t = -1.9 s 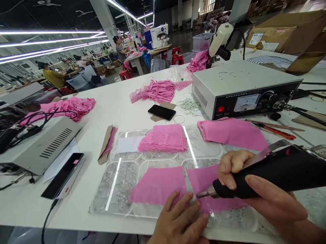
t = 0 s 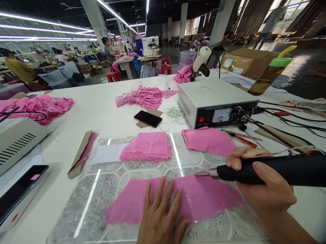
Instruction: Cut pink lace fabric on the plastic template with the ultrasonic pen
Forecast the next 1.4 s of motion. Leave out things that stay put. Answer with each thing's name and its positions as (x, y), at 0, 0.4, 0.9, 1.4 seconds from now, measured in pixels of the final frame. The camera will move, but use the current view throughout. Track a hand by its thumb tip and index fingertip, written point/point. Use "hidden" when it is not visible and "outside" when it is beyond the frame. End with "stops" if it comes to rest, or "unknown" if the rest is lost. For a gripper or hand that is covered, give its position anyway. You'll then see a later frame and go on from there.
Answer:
black ultrasonic pen: (270, 171) (272, 168) (288, 167) (283, 165)
left hand: (185, 213)/(182, 191) (183, 213)/(181, 191) (179, 211)/(180, 191) (177, 209)/(181, 191)
right hand: (253, 164)/(249, 160) (248, 162)/(245, 161) (269, 159)/(265, 156) (268, 159)/(261, 156)

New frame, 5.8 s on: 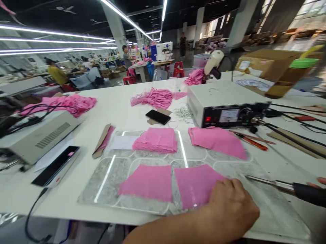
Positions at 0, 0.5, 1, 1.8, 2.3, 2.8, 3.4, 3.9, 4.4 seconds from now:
lined pink lace panel: (198, 185) (180, 180) (157, 187) (150, 186) (148, 185) (147, 185) (147, 183) (154, 182) (154, 181)
left hand: (241, 202)/(236, 203) (167, 163)/(173, 162) (129, 183)/(132, 181) (119, 195)/(121, 190) unknown

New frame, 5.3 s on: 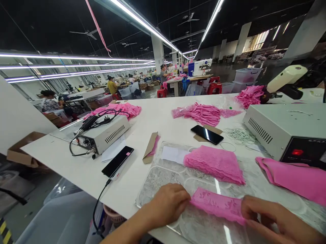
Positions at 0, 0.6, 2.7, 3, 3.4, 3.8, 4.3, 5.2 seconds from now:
lined pink lace panel: (218, 205) (172, 157) (176, 155) stops
left hand: (185, 199)/(191, 204) (156, 156)/(159, 157) unknown
right hand: (241, 219)/(251, 228) (190, 163)/(186, 168) (279, 193)/(266, 188) (290, 186)/(288, 181) (290, 184)/(282, 181) (237, 172)/(231, 170) (233, 162)/(233, 170) (213, 167)/(211, 171)

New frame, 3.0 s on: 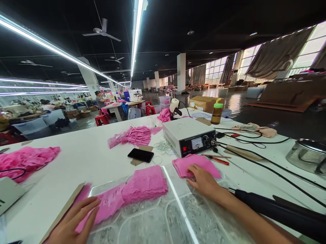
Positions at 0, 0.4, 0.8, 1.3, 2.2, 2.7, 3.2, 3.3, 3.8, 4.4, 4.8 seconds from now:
left hand: (103, 209)/(108, 200) (136, 204)/(142, 198) (132, 191)/(137, 191) (126, 190)/(133, 188) (116, 227)/(125, 215) (110, 210)/(114, 198) (105, 212)/(112, 199) (104, 211)/(112, 198) (126, 198)/(130, 196) (125, 189)/(130, 189) (125, 192)/(129, 183)
right hand: (190, 178)/(189, 174) (190, 176)/(188, 175) (163, 187)/(160, 187) (160, 179)/(162, 186) (144, 196)/(145, 201) (140, 193)/(140, 196) (140, 195)/(140, 197) (139, 194)/(140, 197) (140, 192)/(141, 195) (135, 190)/(135, 188) (135, 186)/(133, 190)

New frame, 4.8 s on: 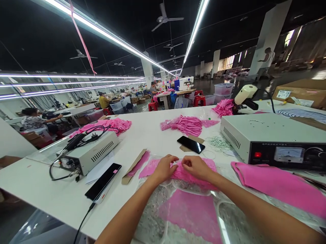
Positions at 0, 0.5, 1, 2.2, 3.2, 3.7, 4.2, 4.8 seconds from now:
sheer pink lace piece: hidden hidden hidden (190, 170) (264, 212) outside (292, 243) (292, 243)
left hand: (175, 166)/(179, 161) (174, 169)/(177, 170) (175, 164)/(180, 166) (173, 165)/(177, 167) (229, 210)/(234, 212) (233, 243)/outside (193, 225)/(201, 211) (243, 186)/(249, 181)
right hand: (184, 166)/(182, 168) (186, 168)/(186, 172) (183, 165)/(187, 170) (188, 164)/(194, 170) (290, 220)/(304, 240) outside (316, 233)/(306, 221) (272, 189)/(268, 190)

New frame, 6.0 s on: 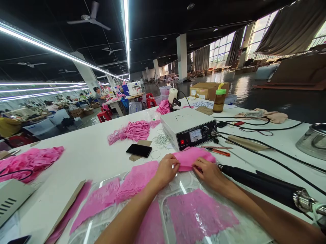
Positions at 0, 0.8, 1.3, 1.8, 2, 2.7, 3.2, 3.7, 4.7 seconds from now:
plain pink fabric piece: (193, 157) (192, 158) (193, 157) (192, 157) (191, 182) (196, 203) (196, 205) (200, 208) (205, 204)
left hand: (178, 165)/(182, 166) (183, 164)/(184, 168) (183, 164)/(185, 168) (181, 169)/(182, 173) (182, 192)/(182, 198) (186, 225)/(191, 233) (188, 227)/(189, 235) (189, 229)/(187, 237) (213, 207)/(205, 221)
right hand: (195, 166)/(194, 169) (194, 167)/(194, 170) (194, 165)/(195, 170) (198, 170)/(196, 173) (203, 189)/(202, 194) (224, 207)/(219, 210) (215, 193)/(223, 202) (219, 203)/(219, 203) (219, 200)/(218, 202)

